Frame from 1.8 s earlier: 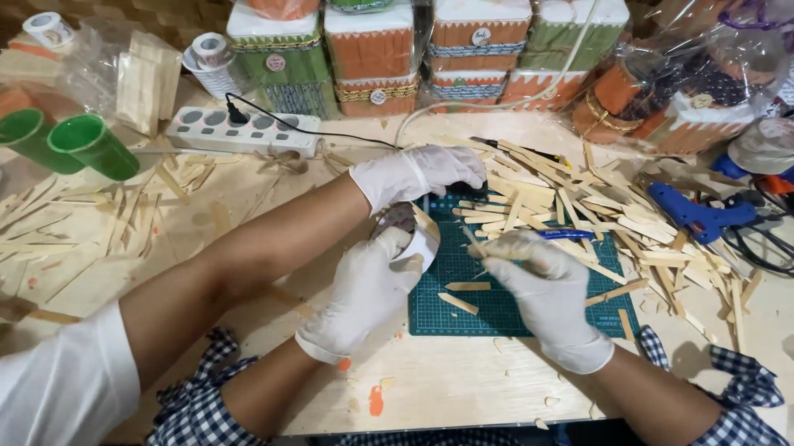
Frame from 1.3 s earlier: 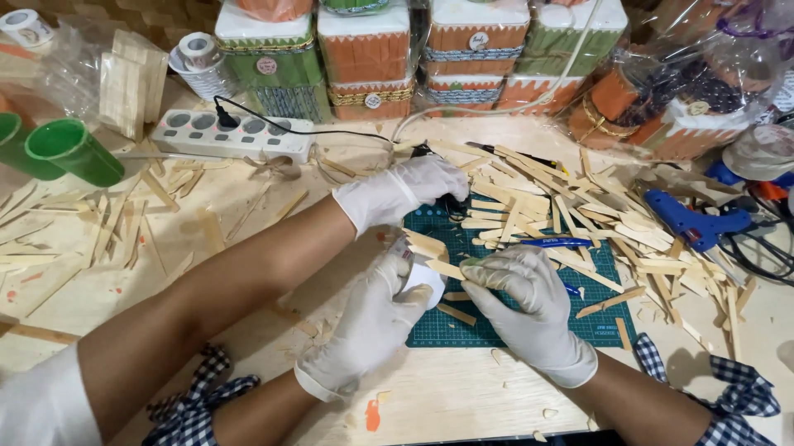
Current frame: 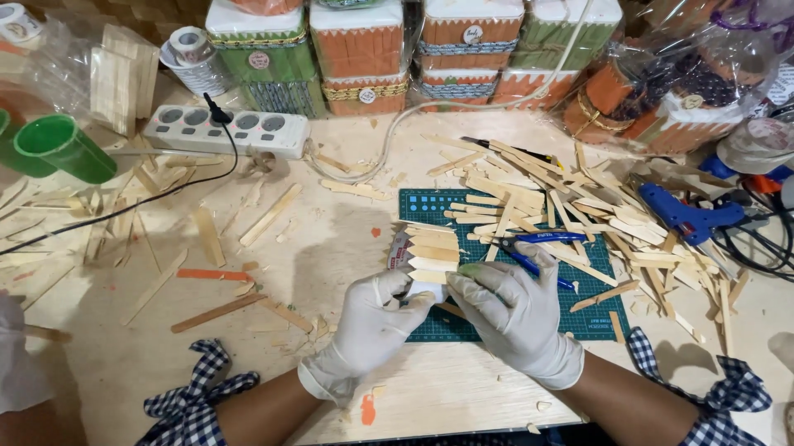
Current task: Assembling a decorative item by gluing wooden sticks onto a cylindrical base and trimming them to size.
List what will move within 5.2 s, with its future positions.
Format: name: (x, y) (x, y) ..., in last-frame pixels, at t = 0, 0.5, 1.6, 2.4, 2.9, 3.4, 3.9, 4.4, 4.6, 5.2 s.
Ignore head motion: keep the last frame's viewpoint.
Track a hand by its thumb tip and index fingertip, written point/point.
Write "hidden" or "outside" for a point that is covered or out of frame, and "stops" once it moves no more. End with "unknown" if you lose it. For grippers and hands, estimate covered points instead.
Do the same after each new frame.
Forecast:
white cylindrical base with glued sticks: (424, 260) (425, 261) (428, 262) (434, 265) (436, 264) (441, 264) (439, 248) stops
pointed wooden stick: (429, 276) (426, 279) (428, 280) (432, 288) (429, 276) (433, 285) (437, 280) (431, 276) (433, 276) (448, 263)
left hand: (430, 297)/(438, 281) (440, 298)/(438, 295) (437, 291)/(442, 282) (445, 300)/(445, 298) (445, 287)/(442, 293) (441, 297)/(444, 306) (439, 290)/(437, 271) (431, 280)/(433, 271) (431, 284)/(434, 262) (364, 240)/(369, 231)
right hand: (450, 280)/(452, 276) (446, 287)/(445, 281) (458, 289)/(453, 270) (455, 293)/(460, 284) (445, 296)/(451, 276) (457, 297)/(462, 290) (452, 292)/(464, 281) (441, 299)/(443, 257) (444, 294)/(447, 271) (459, 277)/(474, 271)

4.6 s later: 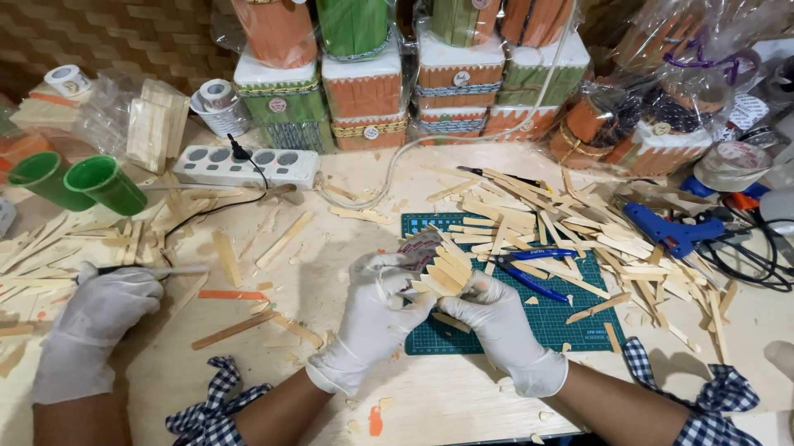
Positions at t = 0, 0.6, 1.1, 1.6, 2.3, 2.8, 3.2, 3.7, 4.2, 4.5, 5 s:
white cylindrical base with glued sticks: (435, 264) (435, 260) (430, 263) (432, 258) (418, 270) (415, 267) (423, 272) (440, 275) (430, 273) (430, 274) (335, 237)
pointed wooden stick: (431, 289) (445, 277) (433, 291) hidden hidden hidden hidden hidden hidden hidden hidden
left hand: (429, 296)/(430, 275) (365, 252)/(371, 246) (439, 303)/(421, 288) (444, 325)/(427, 285) (444, 325)/(428, 238) (432, 303)/(391, 251) (451, 306)/(396, 254) (453, 319)/(437, 245) (440, 316)/(428, 242) (439, 312)/(427, 246) (353, 267)/(331, 214)
right hand: (441, 305)/(443, 285) (455, 290)/(469, 284) (438, 304)/(437, 275) (440, 293)/(438, 280) (450, 270)/(432, 264) (431, 310)/(436, 247) (415, 324)/(424, 259) (423, 312)/(451, 253) (427, 309)/(445, 263) (428, 307)/(444, 259) (448, 274)/(451, 245)

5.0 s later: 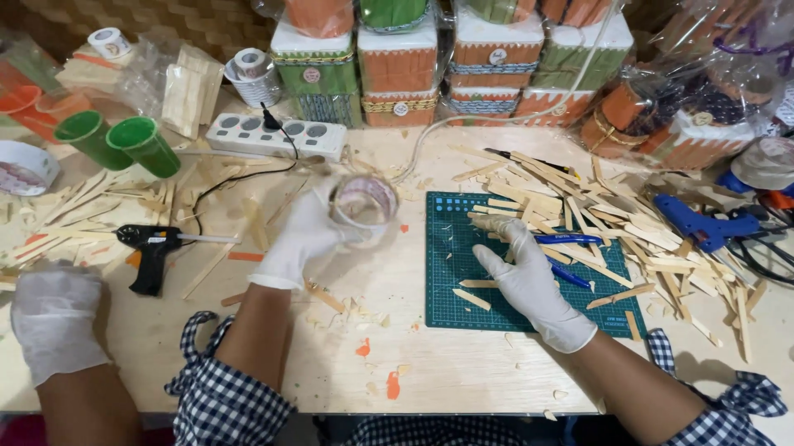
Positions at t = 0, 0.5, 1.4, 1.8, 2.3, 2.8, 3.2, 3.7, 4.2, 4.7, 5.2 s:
white cylindrical base with glued sticks: (363, 208) (388, 216) (432, 237) (439, 240) (445, 240) (412, 217) (418, 222) (423, 220) (420, 220) (442, 238) (454, 224)
left hand: (380, 238)/(360, 187) (383, 259)/(349, 165) (447, 265)/(403, 189) (449, 273)/(425, 209) (454, 295)/(428, 195) (432, 245)/(396, 191) (436, 251)/(400, 186) (430, 248)/(402, 198) (431, 245)/(404, 202) (452, 285)/(433, 202) (452, 255)/(435, 242)
right hand: (475, 250)/(479, 222) (469, 251)/(469, 237) (456, 277)/(459, 233) (453, 276)/(456, 254) (468, 264)/(465, 256) (473, 279)/(487, 257) (467, 272)/(491, 237) (487, 321)/(486, 336) (470, 283)/(484, 239) (456, 270)/(456, 257) (464, 254)/(462, 248)

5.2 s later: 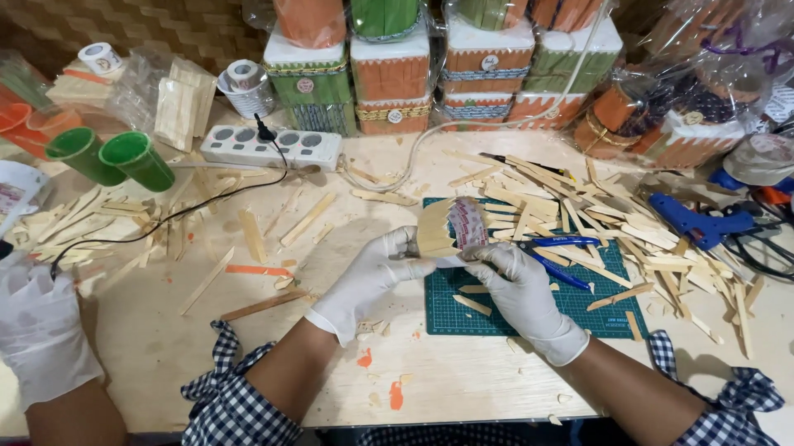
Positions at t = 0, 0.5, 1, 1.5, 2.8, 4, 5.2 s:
white cylindrical base with glued sticks: (452, 232) (437, 224) (452, 237) (448, 239) (448, 236) (401, 235) (398, 237)
left hand: (451, 263)/(433, 250) (440, 245)/(425, 251) (453, 278)/(448, 267) (461, 259)/(458, 263) (456, 249)/(442, 264) (422, 264)/(379, 177) (343, 203)/(316, 192)
right hand: (462, 261)/(460, 255) (455, 284)/(465, 242) (467, 271)/(473, 259) (465, 271)/(474, 261) (467, 265)/(473, 257) (482, 253)/(481, 225) (492, 240)/(491, 225)

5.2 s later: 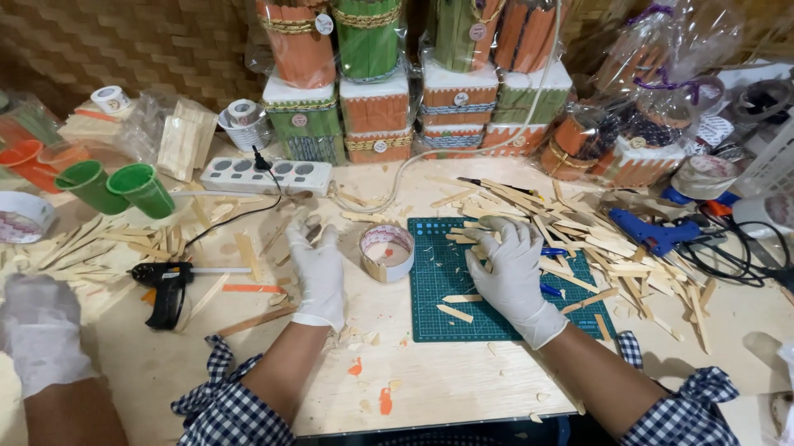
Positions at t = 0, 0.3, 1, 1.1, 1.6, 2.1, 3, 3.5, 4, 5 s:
pointed wooden stick: (463, 299) (463, 299) (463, 299) (463, 299) (463, 299) (463, 299) (463, 299) (463, 299) (453, 301) (307, 343)
left hand: (335, 223)/(310, 213) (329, 226)/(304, 215) (333, 225)/(310, 215) (332, 226)/(309, 216) (342, 223)/(318, 200) (395, 272)/(353, 200) (398, 273)/(361, 204) (376, 228)/(361, 198) (336, 219)/(333, 209) (324, 343)/(321, 337)
right hand: (471, 253)/(469, 238) (467, 253)/(465, 239) (464, 256)/(459, 235) (460, 260)/(459, 236) (465, 250)/(470, 215) (488, 239)/(489, 227) (515, 235)/(520, 233) (508, 242)/(506, 232) (467, 308)/(466, 296) (334, 346)/(336, 336)

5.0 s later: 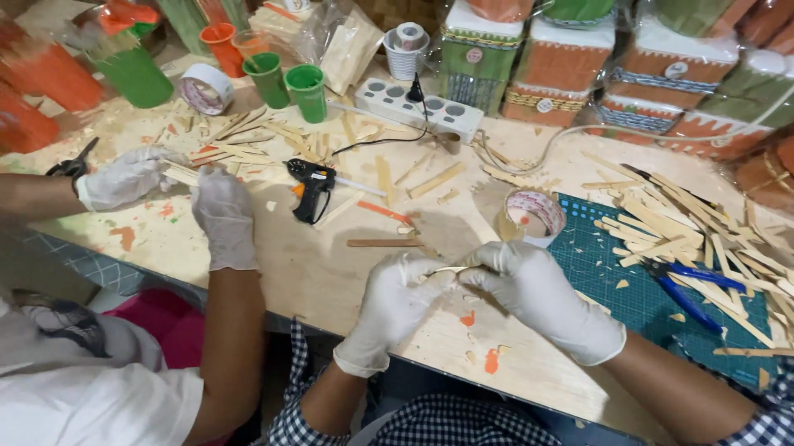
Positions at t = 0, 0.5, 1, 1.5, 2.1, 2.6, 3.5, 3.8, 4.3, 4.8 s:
pointed wooden stick: (449, 270) (269, 282) (304, 277) (374, 175) (381, 133) (370, 144) stops
black hot glue gun: (311, 183) (311, 183) (317, 163) (433, 137) (453, 148) (447, 154) stops
left hand: (460, 276)/(458, 270) (254, 298)/(272, 274) (286, 300)/(294, 280) (367, 192)/(358, 185) (392, 146)/(383, 146) (385, 145)/(379, 146) (391, 144)/(388, 144) stops
right hand: (461, 283)/(465, 274) (321, 158)/(340, 190) (300, 181)/(329, 187) (421, 163)/(429, 164) (439, 164)/(448, 156) (437, 173)/(442, 178) (430, 175)/(437, 185) stops

